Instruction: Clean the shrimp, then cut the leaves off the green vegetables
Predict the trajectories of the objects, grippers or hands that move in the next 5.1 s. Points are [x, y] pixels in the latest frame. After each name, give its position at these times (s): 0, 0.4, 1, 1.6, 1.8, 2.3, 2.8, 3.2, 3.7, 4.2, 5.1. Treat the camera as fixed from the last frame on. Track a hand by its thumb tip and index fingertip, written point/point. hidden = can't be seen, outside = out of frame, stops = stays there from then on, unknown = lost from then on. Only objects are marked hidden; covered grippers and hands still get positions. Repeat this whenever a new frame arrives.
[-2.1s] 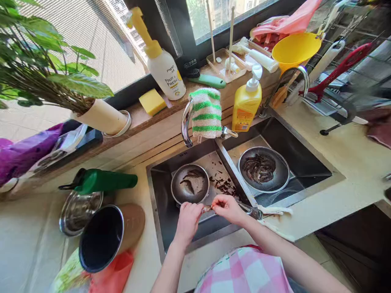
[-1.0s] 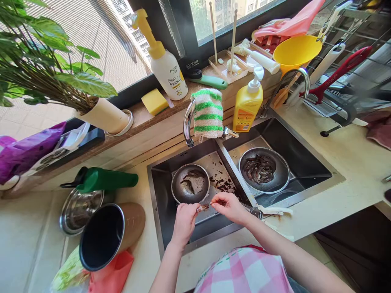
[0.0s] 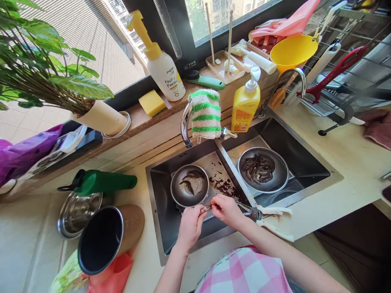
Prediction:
dark raw shrimp: [206, 208] [204, 208] [202, 210] [204, 211] [204, 212] [205, 211] [206, 209] [206, 208] [203, 207] [198, 208] hidden
left hand: [205, 213]/[205, 212] [201, 213]/[204, 208] [200, 212]/[204, 212] [201, 212]/[205, 213] [202, 212]/[206, 213] [203, 211]/[208, 211] [202, 212]/[207, 210] [202, 211]/[206, 210] [197, 211]/[201, 209] [192, 211]/[196, 207] [206, 191]/[208, 188]
right hand: [215, 206]/[212, 208] [219, 199]/[211, 195] [208, 209]/[206, 213] [210, 211]/[208, 214] [210, 212]/[208, 214] [212, 210]/[210, 212] [214, 208]/[213, 210] [216, 206]/[214, 209] [220, 199]/[218, 202] [220, 193]/[217, 194] [222, 189]/[221, 189]

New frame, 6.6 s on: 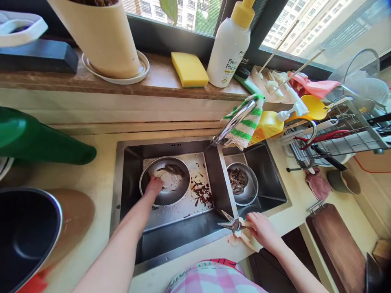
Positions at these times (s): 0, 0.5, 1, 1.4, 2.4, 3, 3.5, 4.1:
white-handled kitchen scissors: [241, 228] [232, 222] [218, 213] [220, 220] [226, 236] [233, 249] [235, 251] [238, 248]
dark raw shrimp: hidden [167, 192] [189, 198] [204, 202] [194, 247] [201, 244] [203, 239] [205, 229]
left hand: [161, 186]/[163, 187] [167, 195]/[165, 193] [192, 202]/[189, 194] [207, 204]/[205, 198] [203, 252]/[205, 241] [211, 247]/[210, 237] [214, 240]/[208, 235] [215, 227]/[209, 226]
right hand: [254, 227]/[248, 224] [241, 229]/[241, 224] [224, 232]/[219, 218] [219, 240]/[216, 224] [237, 234]/[229, 226] [237, 246]/[229, 236] [236, 249]/[231, 242] [234, 245]/[232, 241]

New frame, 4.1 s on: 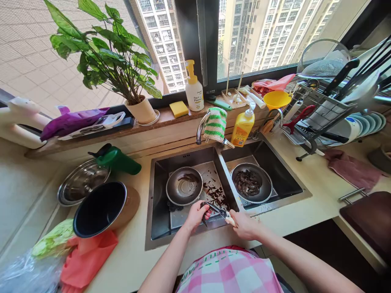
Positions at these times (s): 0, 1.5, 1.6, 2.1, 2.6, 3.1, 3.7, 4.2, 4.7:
white-handled kitchen scissors: [226, 216] [248, 218] stops
left hand: [211, 205]/[209, 207] [208, 210]/[211, 205] [208, 210]/[211, 205] [205, 211]/[209, 208] [203, 208]/[203, 207] [203, 206]/[205, 206] [206, 203]/[207, 203] stops
right hand: [235, 226]/[233, 223] [218, 208]/[211, 202] [214, 207]/[210, 206] [214, 206]/[213, 207] [206, 213]/[203, 203] [204, 209]/[202, 207] [206, 205]/[207, 207] stops

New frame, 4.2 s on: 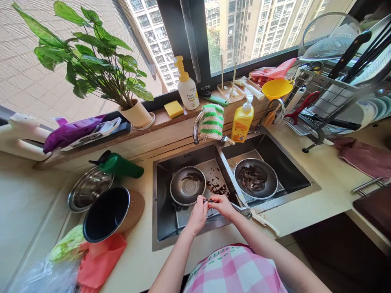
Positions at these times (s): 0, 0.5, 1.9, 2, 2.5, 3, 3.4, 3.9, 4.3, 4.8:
dark raw shrimp: [207, 200] [205, 200] [204, 200] [204, 200] [204, 202] [204, 201] [204, 202] [204, 204] [200, 204] [190, 205]
left hand: [207, 202]/[207, 203] [205, 202]/[206, 202] [206, 203]/[207, 203] [206, 203]/[207, 203] [205, 204]/[207, 203] [205, 204]/[207, 204] [204, 204]/[206, 204] [200, 205]/[202, 204] [195, 205]/[198, 203] [186, 207]/[188, 204]
right hand: [207, 205]/[209, 208] [206, 203]/[206, 207] [207, 197]/[208, 204] [207, 198]/[210, 204] [207, 198]/[209, 204] [206, 200]/[210, 204] [207, 200]/[209, 204] [210, 199]/[209, 202] [214, 197]/[212, 199] [215, 186]/[215, 187]

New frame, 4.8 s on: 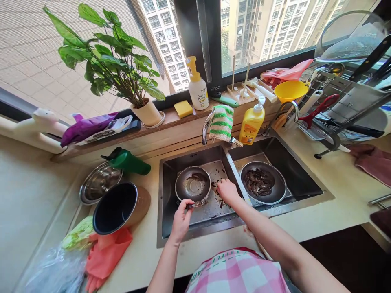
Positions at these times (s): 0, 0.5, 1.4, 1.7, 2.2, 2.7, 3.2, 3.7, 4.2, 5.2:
white-handled kitchen scissors: [254, 232] [254, 232] [254, 232] [254, 232] [254, 232] [256, 222] [232, 203] [226, 192] [228, 190] [228, 207]
dark raw shrimp: [195, 204] [233, 182] hidden hidden hidden hidden hidden hidden hidden hidden
dark raw shrimp: hidden hidden hidden hidden [199, 187] [205, 202] [220, 211] [215, 193] [204, 195] [207, 199]
left hand: [192, 206]/[194, 204] [233, 185]/[234, 181] [193, 183]/[194, 181] [198, 183]/[197, 181] [202, 188]/[202, 192] [211, 198]/[210, 196] [224, 201]/[223, 204] [219, 195]/[220, 195] [207, 197]/[208, 195] [212, 199]/[211, 203]
right hand: [220, 187]/[220, 189] [229, 203]/[228, 200] [220, 197]/[219, 199] [222, 200]/[221, 201] [231, 196]/[228, 195] [262, 220]/[260, 217] [239, 206]/[239, 205] [225, 207]/[221, 194] [237, 199]/[229, 192] [237, 217]/[232, 214]

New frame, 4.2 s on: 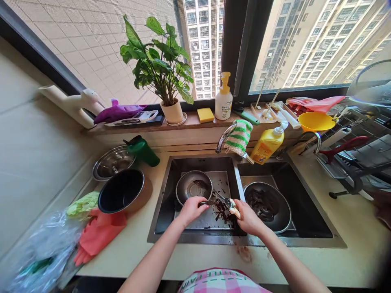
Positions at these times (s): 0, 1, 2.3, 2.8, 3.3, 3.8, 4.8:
white-handled kitchen scissors: [230, 204] [226, 222] [235, 228] [236, 227] [237, 232] [249, 241] [252, 236]
dark raw shrimp: [206, 203] [207, 208] [213, 211] [213, 211] [214, 214] [214, 211] [216, 213]
left hand: [208, 206]/[209, 204] [213, 210]/[211, 213] [212, 213]/[214, 214] [211, 213]/[213, 211] [212, 215]/[213, 214] [212, 214]/[212, 211] [214, 216]/[213, 219]
right hand: [238, 217]/[231, 207] [234, 236]/[230, 231] [243, 241]/[243, 238] [241, 238]/[242, 239] [242, 243]/[242, 242] [252, 251]/[253, 230] [216, 216]/[212, 211]

